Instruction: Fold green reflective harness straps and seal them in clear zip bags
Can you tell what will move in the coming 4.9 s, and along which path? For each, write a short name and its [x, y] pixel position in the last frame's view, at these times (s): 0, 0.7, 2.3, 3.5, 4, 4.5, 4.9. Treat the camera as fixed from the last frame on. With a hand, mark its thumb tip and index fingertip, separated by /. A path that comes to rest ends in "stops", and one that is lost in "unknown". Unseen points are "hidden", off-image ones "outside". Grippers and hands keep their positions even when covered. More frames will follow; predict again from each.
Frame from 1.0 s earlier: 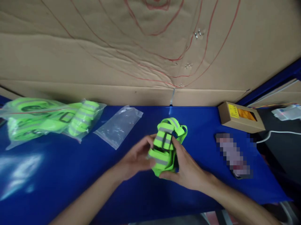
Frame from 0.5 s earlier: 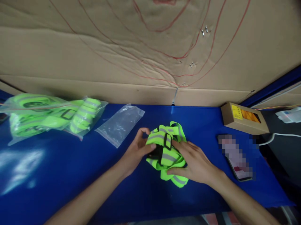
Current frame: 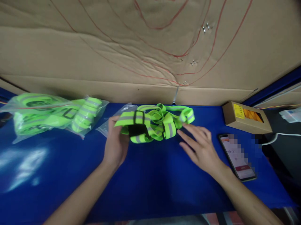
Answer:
green reflective harness with black buckles: [154, 123] [160, 129] [168, 131] [176, 131] [154, 128] [170, 131] [162, 128]
left hand: [124, 122]/[121, 122] [114, 119]/[118, 116] [136, 143]/[133, 139] [158, 151]/[160, 144] [34, 106]/[50, 104] [76, 103]/[77, 107] [98, 119]/[81, 101]
right hand: [183, 144]/[178, 133] [208, 130]/[207, 127] [174, 158]/[169, 144] [202, 149]/[205, 126] [268, 115]/[275, 114] [244, 117]/[269, 105] [208, 125]/[209, 111]

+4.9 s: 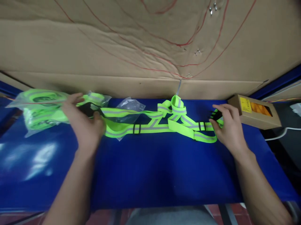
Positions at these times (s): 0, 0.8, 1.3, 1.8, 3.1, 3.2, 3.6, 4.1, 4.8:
green reflective harness with black buckles: [165, 122] [171, 141] [168, 137] [164, 134] [158, 150] [153, 148] [168, 156] [170, 155] [172, 155]
left hand: [101, 114]/[84, 95] [143, 160]/[145, 160] [125, 125]/[129, 116] [151, 133]/[150, 131] [95, 148]/[114, 130] [87, 135]/[101, 129] [159, 153]/[159, 153] [147, 135]/[147, 137] [165, 152]/[163, 152]
right hand: [212, 119]/[214, 105] [187, 135]/[175, 126] [204, 135]/[193, 131] [214, 129]/[211, 123] [175, 147]/[174, 137] [179, 141]/[185, 142] [179, 144]/[178, 126] [194, 133]/[200, 145] [182, 157]/[179, 144]

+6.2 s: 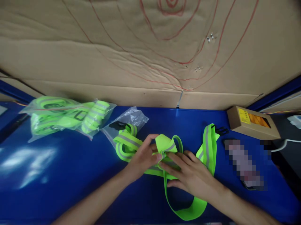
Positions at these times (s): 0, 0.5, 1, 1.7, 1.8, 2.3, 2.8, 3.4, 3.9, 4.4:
green reflective harness with black buckles: [166, 157] [167, 156] [162, 160] [165, 147] [167, 142] [175, 138] [185, 160] [176, 155] [193, 148] [195, 130]
left hand: [164, 157]/[162, 140] [151, 136]/[153, 135] [166, 121]/[163, 131] [129, 112]/[130, 109] [147, 118]/[140, 121] [137, 89]/[140, 91] [155, 67]/[168, 75] [153, 90]/[172, 83] [151, 138]/[160, 121] [104, 105]/[117, 111]
right hand: [166, 186]/[158, 163] [185, 153]/[181, 137] [173, 141]/[168, 126] [210, 138]/[198, 121] [207, 115]/[205, 106] [264, 87]/[229, 101] [208, 151]/[211, 94] [198, 113]/[189, 121] unknown

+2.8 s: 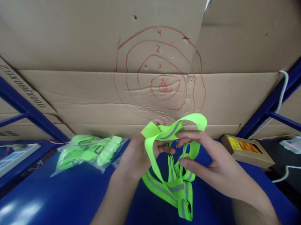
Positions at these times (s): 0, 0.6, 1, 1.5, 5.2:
green reflective harness with black buckles: [172, 162] [171, 168] [184, 167] [179, 151] [176, 171]
left hand: [159, 127]/[164, 127] [158, 134]/[166, 129] [156, 160]/[162, 149] [136, 141]/[140, 143] [147, 192]/[146, 194]
right hand: [182, 159]/[178, 135] [181, 142]/[180, 148] unknown

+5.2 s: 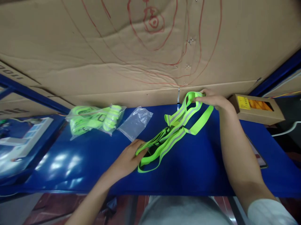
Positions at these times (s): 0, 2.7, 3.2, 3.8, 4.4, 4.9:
green reflective harness with black buckles: [175, 131] [148, 138] [132, 146] [138, 146] [154, 146] [137, 134]
right hand: [194, 100]/[198, 98] [255, 97]/[256, 98] [207, 140]/[189, 137] [154, 140]/[156, 134] [156, 128]/[158, 128] [155, 102]/[160, 104]

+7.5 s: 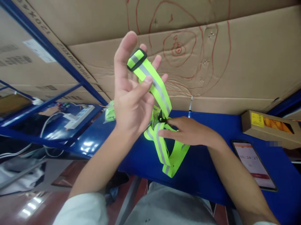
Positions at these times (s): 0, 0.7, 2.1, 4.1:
green reflective harness with black buckles: [161, 122] [159, 117] [147, 115] [167, 127]
left hand: [160, 84]/[140, 39] [137, 79]/[125, 62] [128, 87]/[117, 69] unknown
right hand: [159, 132]/[168, 134] [178, 124]/[181, 129] [177, 125]/[170, 119] [195, 97]/[198, 87]

